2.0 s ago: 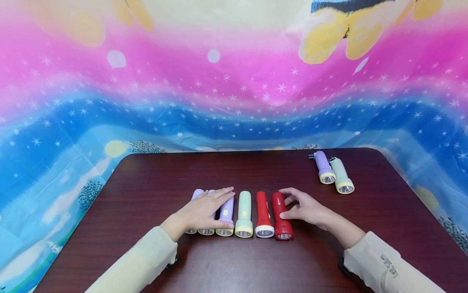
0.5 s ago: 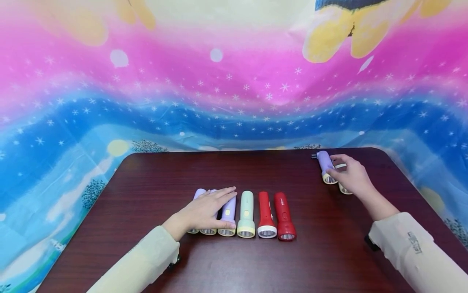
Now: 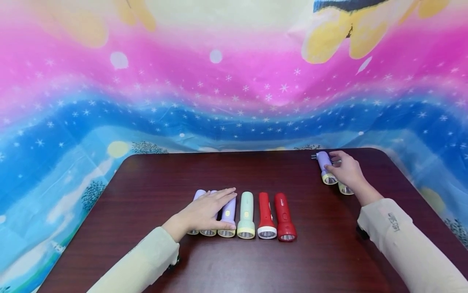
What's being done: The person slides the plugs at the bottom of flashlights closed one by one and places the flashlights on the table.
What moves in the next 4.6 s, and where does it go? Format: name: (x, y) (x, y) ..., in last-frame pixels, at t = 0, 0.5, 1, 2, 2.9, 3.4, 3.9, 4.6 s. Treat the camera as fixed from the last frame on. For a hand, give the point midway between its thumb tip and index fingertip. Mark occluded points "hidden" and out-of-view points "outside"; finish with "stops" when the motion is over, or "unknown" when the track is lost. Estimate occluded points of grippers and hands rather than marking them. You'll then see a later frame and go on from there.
purple flashlight with yellow rim: (326, 168) (325, 168) (321, 167) (316, 169) (315, 172) (314, 175) (311, 181) (304, 186)
right hand: (332, 159) (328, 158) (323, 159) (317, 161) (316, 163) (314, 167) (310, 172) (303, 176)

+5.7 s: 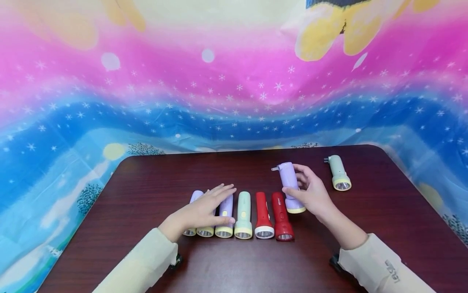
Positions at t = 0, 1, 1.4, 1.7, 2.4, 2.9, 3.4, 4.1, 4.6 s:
purple flashlight with yellow rim: (291, 188) (278, 189) (274, 190) (275, 190) (273, 190) (271, 188) stops
left hand: (237, 205) (260, 173) (267, 171) (270, 174) (269, 174) stops
right hand: (290, 177) (278, 178) (274, 179) (275, 179) (273, 179) (270, 179) (268, 179) stops

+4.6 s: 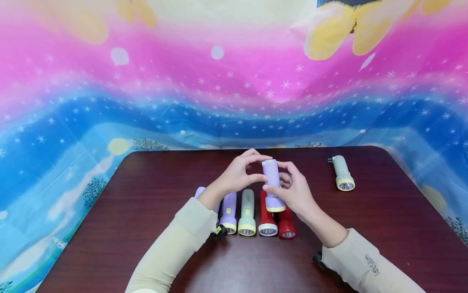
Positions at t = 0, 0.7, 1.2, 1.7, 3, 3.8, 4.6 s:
purple flashlight with yellow rim: (273, 186) (273, 189) (275, 189) (280, 188) (306, 193) (309, 205) (305, 211)
left hand: (272, 169) (271, 173) (267, 176) (254, 176) (241, 201) (245, 207) unknown
right hand: (271, 176) (274, 180) (276, 180) (281, 178) (306, 180) (305, 194) (299, 200)

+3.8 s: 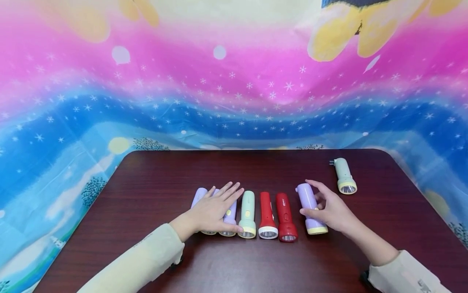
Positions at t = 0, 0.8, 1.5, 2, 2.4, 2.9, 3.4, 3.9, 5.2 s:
purple flashlight with yellow rim: (311, 208) (306, 214) (305, 215) stops
right hand: (306, 197) (301, 203) (299, 203) (302, 205) (310, 200) (327, 186) (342, 172) (349, 163) (347, 163)

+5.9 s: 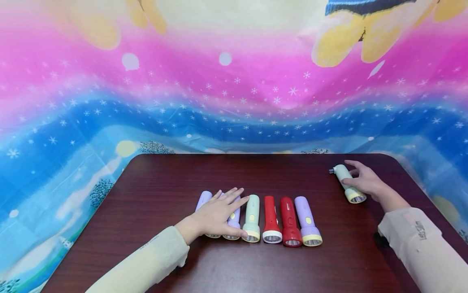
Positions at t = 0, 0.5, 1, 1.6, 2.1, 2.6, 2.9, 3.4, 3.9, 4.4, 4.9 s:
pale green flashlight with yellow rim: (349, 184) (352, 185) (360, 183) (357, 184) (353, 186) (345, 189) (339, 190) (329, 192) (317, 198) (306, 201) (301, 207)
right hand: (348, 170) (352, 170) (362, 168) (360, 169) (356, 172) (347, 174) (341, 175) (331, 177) (318, 182) (306, 186) (300, 191)

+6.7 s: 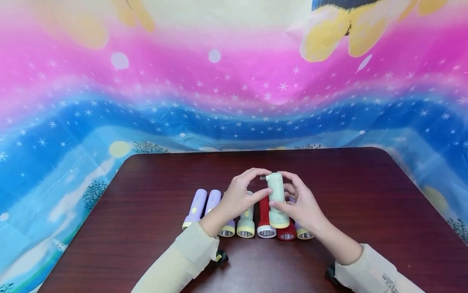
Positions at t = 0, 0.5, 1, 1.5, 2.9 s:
right hand: (276, 188) (275, 187) (272, 184) (271, 184) (267, 184)

